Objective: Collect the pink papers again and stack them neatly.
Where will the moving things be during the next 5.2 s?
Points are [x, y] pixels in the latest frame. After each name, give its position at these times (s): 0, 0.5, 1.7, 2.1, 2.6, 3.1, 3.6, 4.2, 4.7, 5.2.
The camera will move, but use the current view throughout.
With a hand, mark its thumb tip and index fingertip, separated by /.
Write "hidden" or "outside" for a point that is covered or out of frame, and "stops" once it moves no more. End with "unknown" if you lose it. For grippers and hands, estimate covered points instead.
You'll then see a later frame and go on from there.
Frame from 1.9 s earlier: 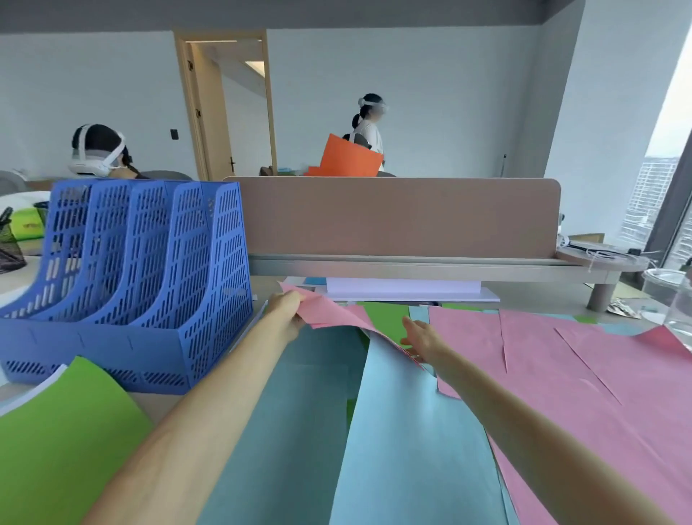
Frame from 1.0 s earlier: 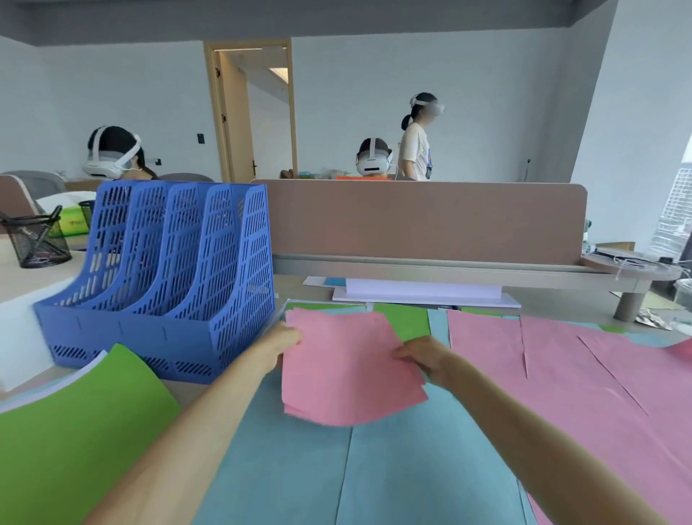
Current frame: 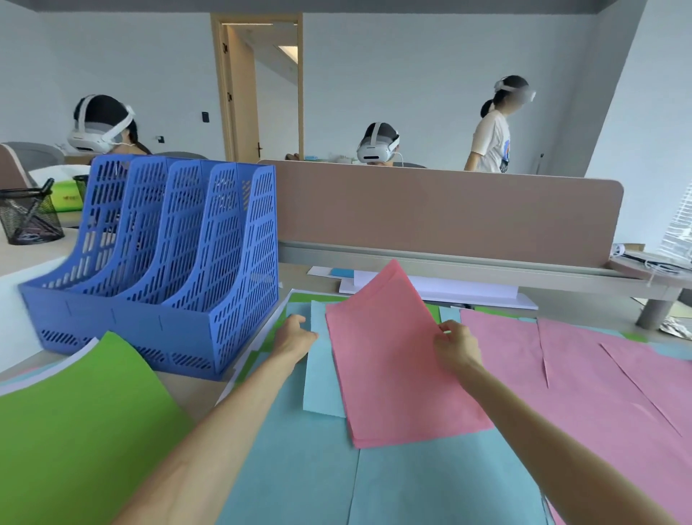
pink paper stack: [398, 363] [388, 348] [302, 377] stops
pink paper stack: [600, 401] [600, 401] outside outside outside [672, 444] [636, 430] [619, 426] [592, 409] [609, 256]
left hand: [315, 334]/[303, 319] [331, 307]/[333, 311] [597, 455]/[600, 450] outside [664, 422]/[668, 417] [503, 358]/[472, 328] [492, 347]/[453, 318] [518, 355]/[514, 349] [529, 338]/[518, 319] [524, 220]/[510, 217]
right hand: [443, 339]/[432, 331] [438, 341]/[429, 338] outside outside outside outside [654, 396]/outside [622, 384]/[649, 399] [605, 369]/[626, 363] [640, 262]/[658, 257]

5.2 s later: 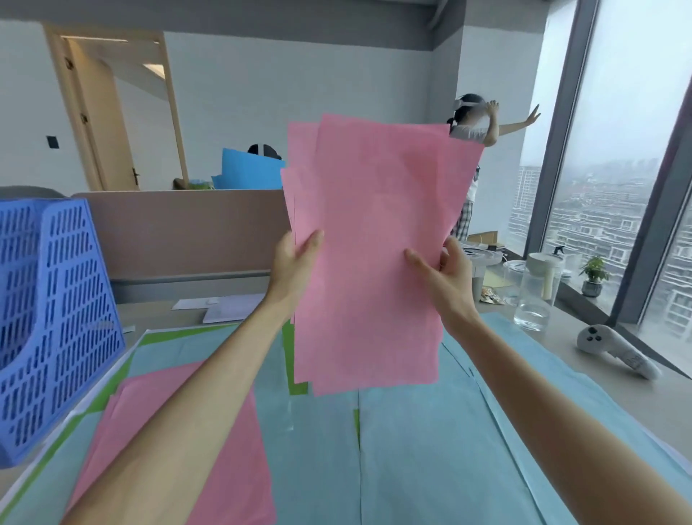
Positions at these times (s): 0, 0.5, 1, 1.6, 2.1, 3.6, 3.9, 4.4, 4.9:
pink paper stack: [370, 254] [367, 317] [219, 364] [195, 460] [180, 406] [207, 333] [204, 339] [206, 339] [206, 347]
left hand: [320, 230]/[315, 228] [320, 311]/[317, 311] [125, 371]/[122, 333] [90, 462]/[100, 446] [88, 377]/[88, 374] [140, 360]/[135, 353] [122, 278]/[110, 262] [134, 269]/[113, 213] [124, 272]/[111, 244]
right hand: [410, 254]/[421, 248] [410, 315]/[416, 304] [275, 334]/[281, 314] [233, 402]/[253, 385] [206, 340]/[203, 323] [250, 352]/[272, 334] [247, 316]/[266, 310] [246, 327]/[260, 300] [252, 342]/[258, 320]

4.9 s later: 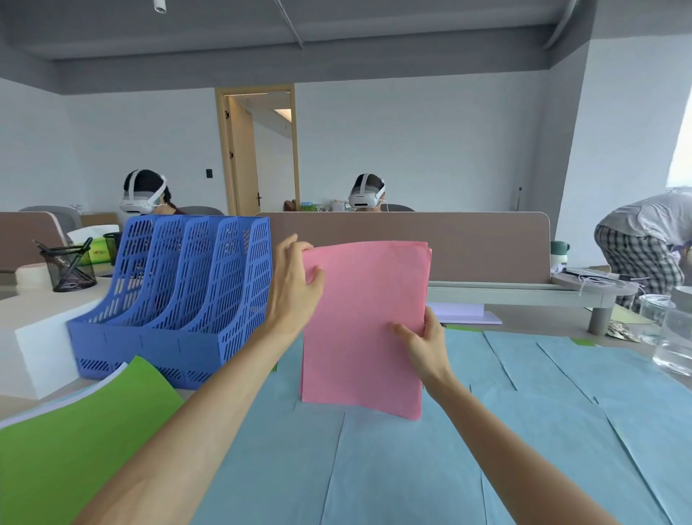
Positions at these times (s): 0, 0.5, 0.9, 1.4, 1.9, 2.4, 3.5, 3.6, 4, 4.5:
pink paper stack: [363, 327] [372, 340] [364, 335] [357, 319] [335, 333] [75, 398] outside outside outside outside
bunch of green, lilac and blue papers: [70, 442] [70, 442] [70, 442] [70, 442] [70, 442] [70, 442] [63, 454] [59, 454] [62, 471] [103, 436]
left hand: [317, 267]/[311, 248] [371, 276]/[388, 246] [315, 291]/[278, 262] [307, 291]/[299, 291] [293, 349]/[295, 345] outside unknown
right hand: [396, 328]/[399, 313] [392, 337]/[388, 335] [401, 337]/[405, 348] [380, 305]/[378, 320] [355, 361]/[365, 375] [116, 386]/[117, 395] outside outside outside [40, 390]/[10, 385]

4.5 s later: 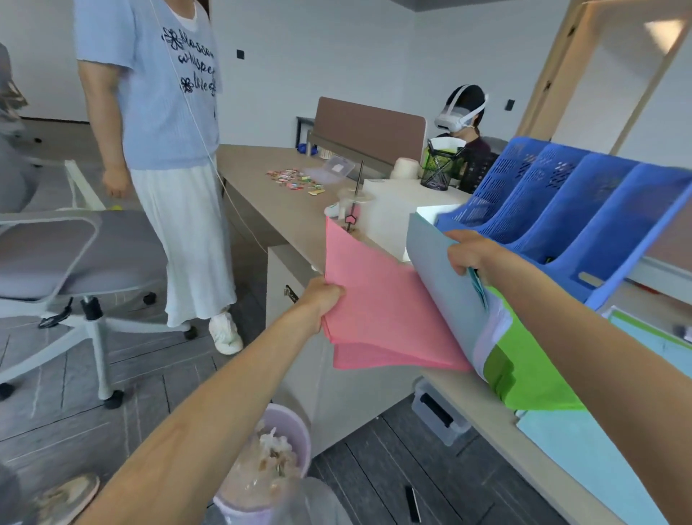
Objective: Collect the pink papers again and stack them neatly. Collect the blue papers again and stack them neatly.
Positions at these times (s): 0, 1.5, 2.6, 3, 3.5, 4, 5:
pink paper stack: [384, 303] [366, 260] stops
bunch of green, lilac and blue papers: [492, 325] [443, 327] stops
light blue paper stack: [589, 449] [589, 449] [589, 449] outside outside outside outside
left hand: [340, 292]/[347, 283] [447, 298]/[459, 291] [668, 412]/[619, 358] [650, 404]/[608, 343] [679, 405]/[624, 369] outside/[657, 400] outside/[676, 380]
right hand: [464, 264]/[437, 249] [507, 289]/[493, 290] outside outside outside outside outside

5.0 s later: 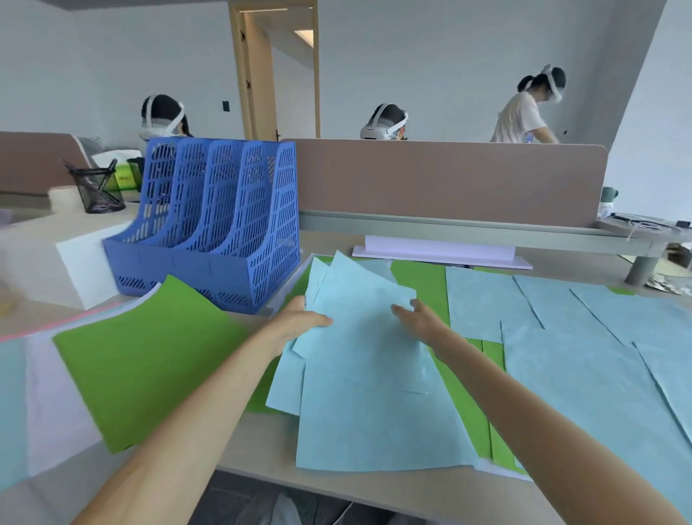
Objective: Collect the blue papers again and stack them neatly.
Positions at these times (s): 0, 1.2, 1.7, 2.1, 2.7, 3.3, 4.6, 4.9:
light blue paper stack: [365, 368] [367, 315] [366, 317] [356, 328] [351, 276] [370, 200] [363, 310] [363, 310]
left hand: [340, 317]/[319, 297] [321, 290]/[318, 285] [330, 297]/[335, 282] [327, 294]/[327, 293] [317, 260]/[301, 250] [320, 205]/[305, 193] [358, 300]/[350, 279] [472, 320]/[466, 305]
right hand: [392, 306]/[411, 303] [387, 293]/[399, 275] [390, 291]/[401, 282] [389, 288]/[397, 284] [385, 262]/[390, 261] [408, 202]/[409, 195] [417, 305]/[428, 286] [517, 313]/[522, 296]

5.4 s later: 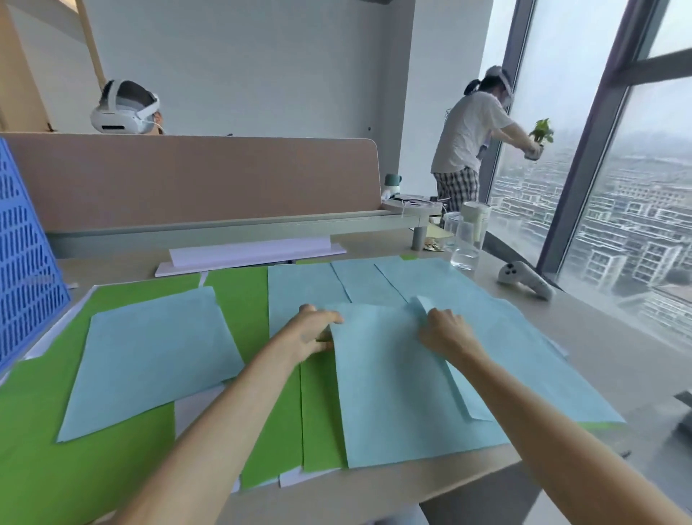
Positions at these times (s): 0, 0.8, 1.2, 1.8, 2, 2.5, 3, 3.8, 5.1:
light blue paper stack: [416, 368] [403, 357] [383, 300] [353, 319] [355, 323] [353, 323] [319, 287] [295, 243] [165, 365]
left hand: [344, 321]/[331, 316] [371, 315]/[344, 304] [332, 258]/[332, 264] [296, 289]/[273, 289] [295, 283]/[276, 281] [300, 288]/[291, 284] [292, 248]/[287, 233] [251, 220]/[246, 223] [79, 358]/[74, 354]
right hand: [434, 332]/[435, 328] [398, 318]/[404, 332] [415, 278]/[423, 278] [377, 277]/[390, 272] [393, 283]/[413, 290] [369, 288]/[385, 290] [347, 251]/[355, 257] [325, 238]/[323, 236] [198, 324]/[220, 310]

